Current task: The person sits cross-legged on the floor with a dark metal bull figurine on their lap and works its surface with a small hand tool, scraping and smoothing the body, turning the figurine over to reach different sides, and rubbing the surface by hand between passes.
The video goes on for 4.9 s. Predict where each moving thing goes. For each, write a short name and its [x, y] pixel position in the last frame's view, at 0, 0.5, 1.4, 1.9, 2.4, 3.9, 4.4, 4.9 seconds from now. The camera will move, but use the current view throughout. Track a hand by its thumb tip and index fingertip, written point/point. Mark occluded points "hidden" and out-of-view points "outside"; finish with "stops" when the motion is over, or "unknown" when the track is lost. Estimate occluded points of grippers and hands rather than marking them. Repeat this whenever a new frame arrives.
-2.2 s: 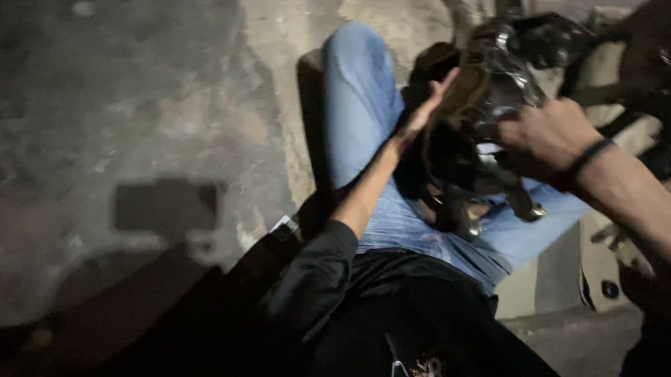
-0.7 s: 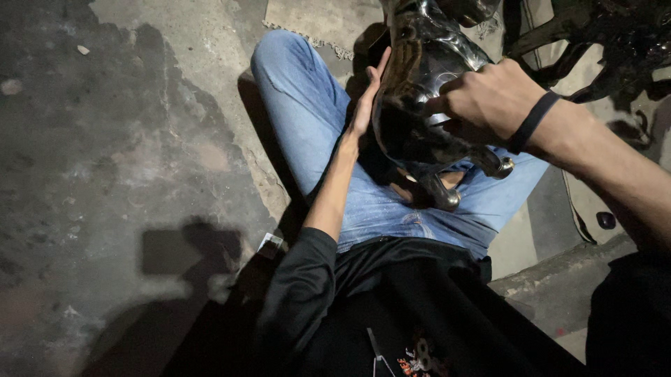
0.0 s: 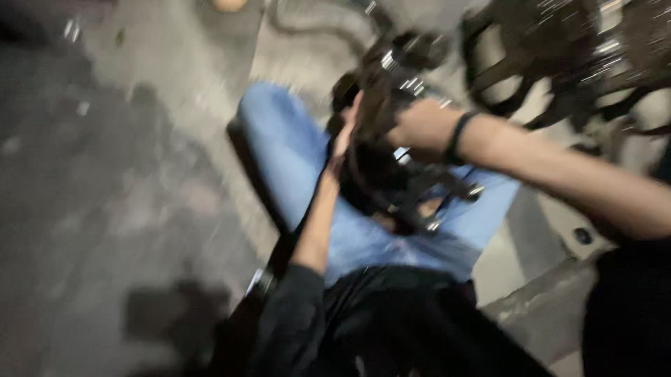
dark metal animal figurine: [396, 131] [399, 116] [398, 117] [397, 116] [399, 117] [402, 119] [400, 116] [397, 114]
right hand: [421, 151]/[413, 143] [402, 143]/[403, 139] [392, 139]/[398, 133] [406, 145]/[404, 131] [419, 128]/[415, 121] [366, 138]/[372, 138] [361, 150]/[367, 148] [374, 187]/[385, 184]

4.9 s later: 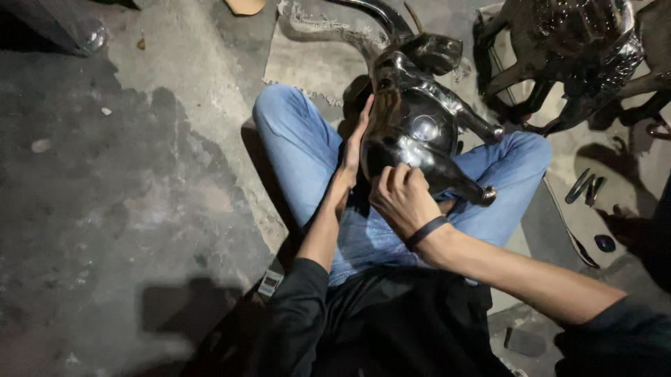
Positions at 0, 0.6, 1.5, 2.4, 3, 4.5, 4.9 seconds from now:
dark metal animal figurine: [413, 117] [414, 122] [411, 123] [412, 122] [422, 111] [432, 110] [431, 115]
small metal divider tool: hidden hidden hidden hidden [497, 141] [506, 177] [479, 178]
left hand: [364, 112]/[373, 92] [363, 109]/[375, 89] [363, 113]/[372, 95] [363, 114]/[372, 95] [424, 175]/[418, 142] [439, 176]/[424, 137] [450, 179]/[406, 132]
right hand: [388, 191]/[400, 188] [397, 182]/[402, 172] [432, 136]/[424, 130] [388, 137]/[396, 136] [495, 156]/[508, 124] [485, 182]/[497, 162] [470, 186]/[476, 164]

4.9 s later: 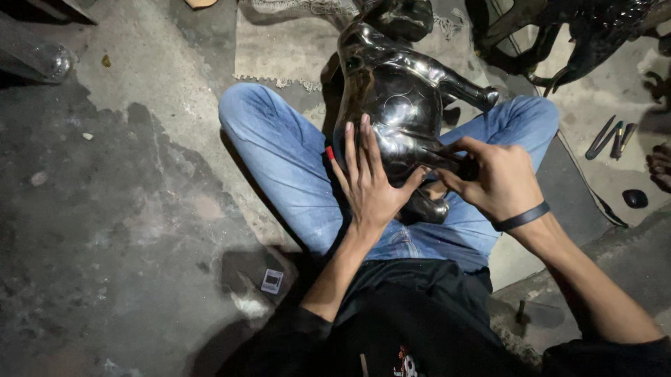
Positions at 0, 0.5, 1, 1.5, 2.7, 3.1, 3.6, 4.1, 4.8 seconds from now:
dark metal animal figurine: [392, 101] [392, 99] [390, 102] [390, 106] [389, 114] [395, 113] [401, 110] [400, 104] [396, 102]
small metal divider tool: [453, 164] [455, 159] [448, 153] [445, 132] hidden hidden [434, 179] [409, 120] [472, 152]
left hand: [424, 167]/[366, 124] [427, 166]/[359, 124] [422, 165]/[360, 126] [422, 190]/[367, 136] [377, 179]/[368, 138] [420, 193]/[368, 135] [421, 194]/[373, 136] [421, 194]/[374, 136] [438, 179]/[428, 128]
right hand: [443, 175]/[450, 149] [447, 170]/[452, 146] [437, 165]/[446, 133] [440, 149]/[448, 136] [425, 212]/[415, 191] [416, 201]/[425, 177] [442, 194]/[432, 166] [429, 137]/[432, 133] [473, 155]/[469, 131]

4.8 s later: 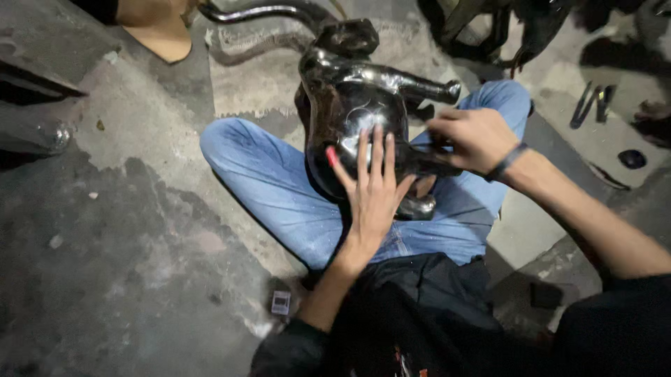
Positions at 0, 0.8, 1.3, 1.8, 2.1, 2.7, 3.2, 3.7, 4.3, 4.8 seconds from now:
dark metal animal figurine: [356, 115] [378, 95] [378, 88] [379, 90] [376, 94] [364, 105] [368, 101] [367, 99] [361, 107] [359, 110]
small metal divider tool: [438, 147] [485, 153] [473, 130] [462, 136] [455, 141] [446, 141] [433, 129] [440, 135] [438, 126] [413, 145]
left hand: [412, 178]/[390, 133] [368, 137]/[354, 107] [427, 150]/[391, 103] [428, 153]/[384, 105] [431, 147]/[377, 110] [425, 154]/[370, 113] [423, 152]/[371, 110] [425, 145]/[368, 108] [420, 177]/[377, 120] [413, 179]/[375, 120]
right hand: [440, 150]/[432, 128] [470, 160]/[466, 149] [461, 142]/[457, 123] [452, 150]/[448, 130] [449, 152]/[446, 134] [441, 157]/[440, 135] [435, 146]/[439, 127] [437, 150]/[427, 130] [439, 144]/[443, 136] [424, 142]/[427, 130]

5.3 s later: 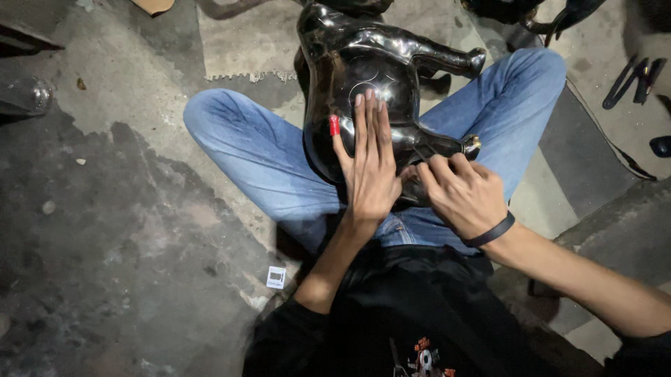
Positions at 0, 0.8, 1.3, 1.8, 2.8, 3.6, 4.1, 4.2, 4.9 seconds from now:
small metal divider tool: [424, 155] [430, 151] [434, 149] [443, 147] [457, 123] [450, 116] [443, 140] [438, 140] [444, 118]
left hand: [410, 162]/[377, 100] [412, 160]/[381, 101] [413, 170]/[382, 100] [418, 168]/[386, 101] [419, 165]/[391, 100] [418, 163]/[392, 96] [418, 165]/[392, 98] [420, 163]/[392, 97] [417, 159]/[405, 113]
right hand: [431, 182]/[429, 169] [435, 175]/[432, 165] [442, 164]/[437, 137] [455, 166]/[444, 135] [456, 140]/[442, 114] [464, 125]/[450, 111] [455, 153]/[439, 127] [456, 159]/[440, 129] [453, 131]/[442, 116]

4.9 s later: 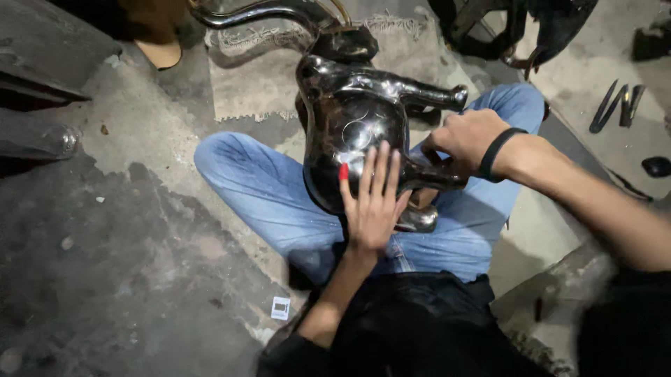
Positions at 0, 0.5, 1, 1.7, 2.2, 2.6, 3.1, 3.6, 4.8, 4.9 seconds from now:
dark metal animal figurine: [359, 124] [358, 125] [359, 124] [352, 110] [354, 121] [360, 104] [357, 93] [365, 98] [380, 96] [379, 95]
small metal divider tool: [432, 153] [522, 106] [501, 123] [460, 144] [437, 166] [450, 140] [457, 107] [460, 124] [396, 137] [396, 135]
left hand: [409, 191]/[394, 151] [491, 193]/[489, 157] [433, 210]/[441, 168] [344, 97]/[338, 61] [308, 104]/[299, 85] [312, 96]/[301, 81] [301, 89]/[303, 70] [313, 115]/[345, 99] [325, 131]/[354, 108] [325, 129]/[353, 106]
right hand: [441, 165]/[430, 151] [503, 112]/[513, 98] [478, 124]/[488, 121] [444, 144]/[450, 137] [432, 187]/[424, 148] [454, 165]/[438, 120] [443, 131]/[444, 86] [458, 136]/[455, 110] [394, 157]/[398, 120] [393, 153]/[398, 118]

